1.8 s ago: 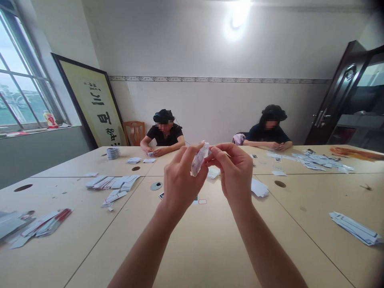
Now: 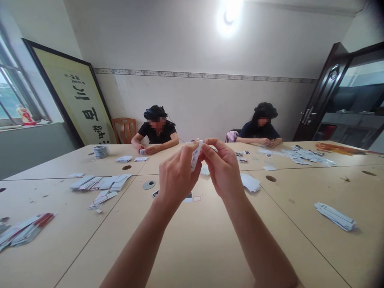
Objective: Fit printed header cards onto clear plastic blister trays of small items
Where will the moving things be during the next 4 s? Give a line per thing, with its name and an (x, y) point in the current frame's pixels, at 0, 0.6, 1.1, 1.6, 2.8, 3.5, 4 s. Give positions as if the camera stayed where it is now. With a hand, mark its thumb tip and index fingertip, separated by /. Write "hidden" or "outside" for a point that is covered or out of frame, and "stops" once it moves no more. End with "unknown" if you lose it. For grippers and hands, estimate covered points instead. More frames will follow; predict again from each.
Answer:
clear plastic blister tray of small items: (196, 155) (195, 155) (190, 153) (192, 155) (193, 155) (182, 150) (183, 157)
left hand: (196, 156)/(199, 145) (198, 155)/(197, 145) (193, 155)/(192, 142) (195, 155)/(195, 144) (194, 157)/(195, 144) (194, 156)/(184, 143) (200, 163)/(191, 149)
right hand: (202, 143)/(204, 148) (201, 143)/(202, 150) (203, 142)/(204, 147) (201, 144)/(203, 148) (203, 142)/(204, 149) (199, 144)/(202, 149) (194, 152)/(197, 155)

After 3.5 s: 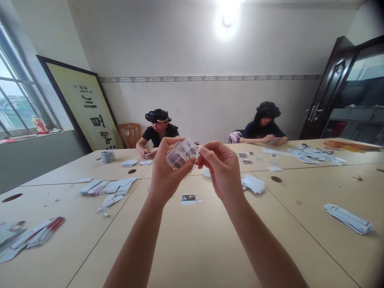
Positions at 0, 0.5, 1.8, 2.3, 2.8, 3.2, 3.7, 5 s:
clear plastic blister tray of small items: (182, 154) (184, 160) (186, 168) (190, 168) (190, 168) (190, 169) (193, 168) (193, 172)
left hand: (194, 159)/(185, 146) (201, 166)/(191, 152) (197, 173)/(202, 154) (199, 173)/(205, 153) (198, 174)/(206, 154) (199, 175)/(207, 158) (200, 174)/(208, 157) (203, 175)/(212, 164)
right hand: (199, 147)/(202, 152) (194, 156)/(197, 158) (194, 164)/(188, 164) (197, 163)/(195, 162) (200, 162)/(192, 165) (200, 163)/(192, 165) (206, 159)/(195, 169) (206, 161)/(198, 169)

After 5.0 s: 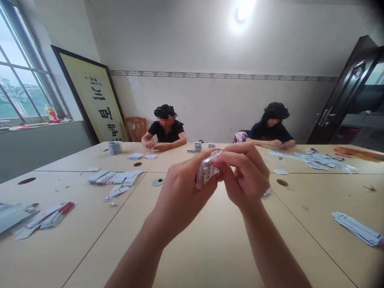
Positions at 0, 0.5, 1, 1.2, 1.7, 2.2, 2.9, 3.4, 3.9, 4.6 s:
left hand: (215, 172)/(225, 161) (213, 175)/(224, 160) (215, 176)/(224, 158) (214, 178)/(226, 158) (214, 172)/(221, 159) (213, 175)/(223, 157) (216, 174)/(223, 168) (207, 171)/(216, 173) (209, 171)/(215, 174) (210, 171)/(220, 165)

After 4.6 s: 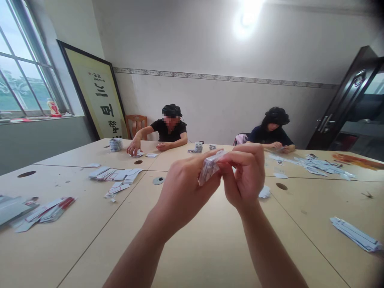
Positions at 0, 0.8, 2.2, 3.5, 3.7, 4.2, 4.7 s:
left hand: (216, 170)/(226, 165) (211, 169)/(219, 172) (217, 168)/(217, 164) (221, 168)/(218, 176) (221, 170)/(215, 179) (216, 174)/(213, 183) (215, 174)/(218, 178)

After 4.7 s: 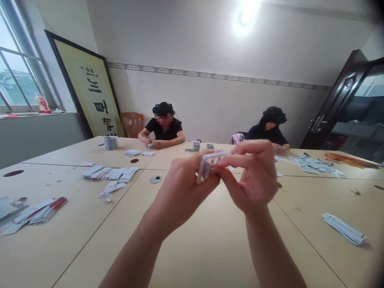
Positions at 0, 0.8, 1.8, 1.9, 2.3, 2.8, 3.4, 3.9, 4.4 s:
clear plastic blister tray of small items: (209, 165) (209, 154) (210, 159) (210, 159) (193, 144) (195, 146) (226, 146) (218, 154) (217, 157)
left hand: (214, 173)/(217, 177) (203, 161)/(207, 143) (211, 164)/(213, 143) (215, 162)/(215, 145) (205, 151)/(207, 143) (207, 148)/(205, 154) (182, 137)/(179, 142) (129, 156)/(125, 163) (146, 130)/(154, 144)
right hand: (220, 161)/(220, 165) (215, 160)/(211, 163) (219, 161)/(215, 165) (220, 162)/(216, 165) (216, 155)/(214, 157) (221, 148)/(218, 150) (233, 137)/(233, 143) (222, 144)/(223, 148) (222, 142)/(218, 148)

